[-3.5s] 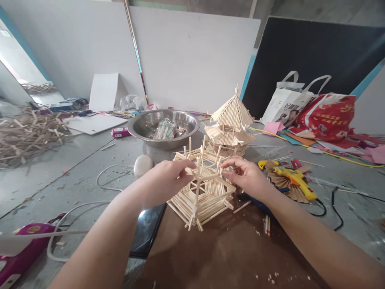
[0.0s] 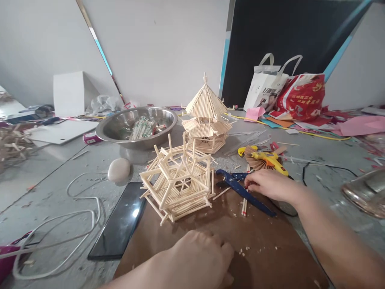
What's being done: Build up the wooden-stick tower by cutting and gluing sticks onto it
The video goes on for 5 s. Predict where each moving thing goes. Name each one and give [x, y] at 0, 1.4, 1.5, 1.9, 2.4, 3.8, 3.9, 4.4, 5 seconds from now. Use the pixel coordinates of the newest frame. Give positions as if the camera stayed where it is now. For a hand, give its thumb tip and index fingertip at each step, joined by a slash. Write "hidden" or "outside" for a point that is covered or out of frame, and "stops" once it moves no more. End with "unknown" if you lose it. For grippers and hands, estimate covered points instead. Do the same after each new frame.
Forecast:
blue cutting pliers: [236, 184] [235, 182] [235, 182] [233, 187] [237, 197] [229, 203] stops
short wooden stick: hidden hidden hidden hidden hidden [214, 195] [217, 199] [202, 180] [185, 180]
right hand: [250, 188]/[248, 191] [237, 201]/[231, 203] [236, 202]/[231, 204] [230, 208]/[230, 212] [229, 182]/[227, 184] [223, 189]/[229, 187] [222, 195]/[227, 192] [208, 178]/[213, 179] [192, 177]/[198, 177]

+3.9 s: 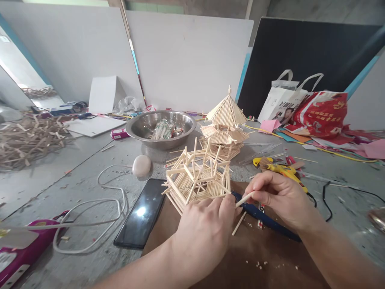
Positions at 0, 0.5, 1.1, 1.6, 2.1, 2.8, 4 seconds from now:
short wooden stick: [244, 200] [226, 181] [209, 179] stops
left hand: [233, 210]/[231, 210] [254, 244]/[248, 250] [236, 225]/[229, 232] [233, 217]/[225, 224] [232, 214]/[223, 219] [233, 215]/[223, 220] [235, 219]/[227, 224]
right hand: [249, 196]/[253, 195] [234, 180]/[236, 182] [217, 177]/[221, 178] [215, 176]/[218, 178] [215, 177]/[216, 178] [216, 177]/[214, 178] [218, 179]/[215, 179]

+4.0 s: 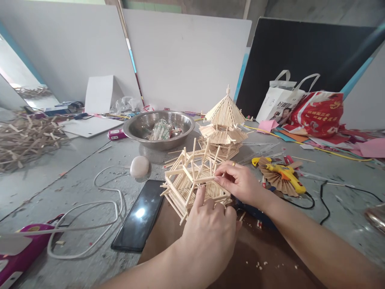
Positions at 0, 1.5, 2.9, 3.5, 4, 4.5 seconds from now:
blue cutting pliers: [251, 209] [253, 201] [260, 209] [260, 209] [256, 204] [283, 180]
short wooden stick: [206, 180] [247, 225] [254, 225] [251, 230] [242, 218] [247, 221]
left hand: [235, 220]/[227, 225] [252, 230]/[248, 242] [257, 238]/[255, 240] [256, 238]/[250, 246] [245, 224]/[241, 231] [249, 227]/[248, 234]
right hand: [217, 179]/[214, 180] [264, 224]/[267, 211] [259, 224]/[257, 228] [257, 228]/[251, 223] [266, 218]/[266, 212] [291, 200]/[291, 207]

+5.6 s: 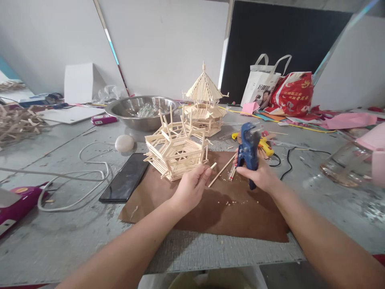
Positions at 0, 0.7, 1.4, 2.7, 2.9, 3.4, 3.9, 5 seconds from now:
blue cutting pliers: [249, 150] [225, 172] [225, 172] [235, 161] [232, 164] [223, 164] stops
short wooden stick: [212, 167] [215, 169] [212, 170] [216, 169] [216, 168] [212, 169] [184, 139] [180, 140]
left hand: [211, 171]/[211, 183] [212, 174]/[213, 180] [212, 174]/[215, 178] [212, 174]/[218, 171] [211, 174]/[213, 172] [208, 173]/[209, 168] [200, 167]/[198, 151] [196, 166]/[192, 146]
right hand: [236, 169]/[234, 154] [228, 182]/[222, 164] [228, 183]/[224, 169] [231, 167]/[238, 157] [235, 163]/[240, 170] [226, 168]/[223, 168] [191, 137]/[191, 138] [186, 138]/[187, 139]

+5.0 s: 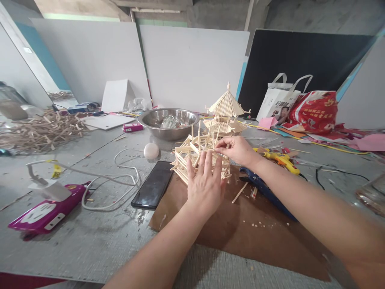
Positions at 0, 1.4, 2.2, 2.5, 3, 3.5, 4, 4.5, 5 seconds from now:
short wooden stick: [209, 151] [217, 150] [245, 188] [238, 183] [239, 181] [240, 183] hidden hidden hidden
left hand: [224, 178]/[221, 158] [223, 172]/[222, 156] [243, 190]/[243, 200] [240, 185]/[240, 189] [239, 186]/[243, 186] [240, 187]/[244, 188] [239, 187]/[240, 196] [239, 187]/[239, 199] [239, 187]/[238, 200]
right hand: [214, 150]/[215, 150] [224, 151]/[223, 153] [261, 197]/[263, 170] [270, 189]/[266, 175] [260, 195]/[250, 176] [259, 198]/[248, 180] [259, 198]/[248, 183] [257, 198]/[250, 188] [256, 198]/[252, 192]

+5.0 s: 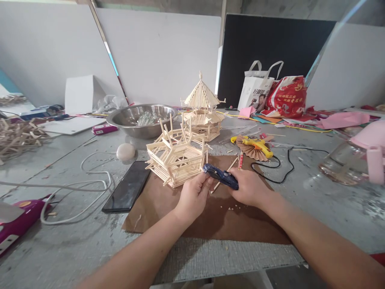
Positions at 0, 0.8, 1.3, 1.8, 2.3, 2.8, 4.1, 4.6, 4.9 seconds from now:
blue cutting pliers: [223, 176] [224, 170] [231, 162] [234, 161] [234, 168] [230, 175] stops
short wooden stick: hidden [212, 175] [213, 176] [215, 179] [219, 180] [228, 197] hidden hidden hidden
yellow hot glue gun: [254, 144] [254, 144] [254, 144] [254, 144] [254, 144] [250, 142] [213, 126] [192, 138] [189, 138]
left hand: [212, 178]/[212, 191] [212, 177]/[212, 188] [212, 179]/[214, 181] [214, 181]/[216, 181] [215, 183]/[217, 184] [226, 200]/[223, 203] [228, 221]/[223, 219] unknown
right hand: [232, 186]/[228, 181] [229, 179]/[230, 175] [232, 170]/[234, 159] [232, 170]/[240, 154] [231, 170]/[237, 162] [255, 147]/[260, 150] [213, 145]/[211, 143] [198, 152]/[202, 159] [194, 152]/[201, 157]

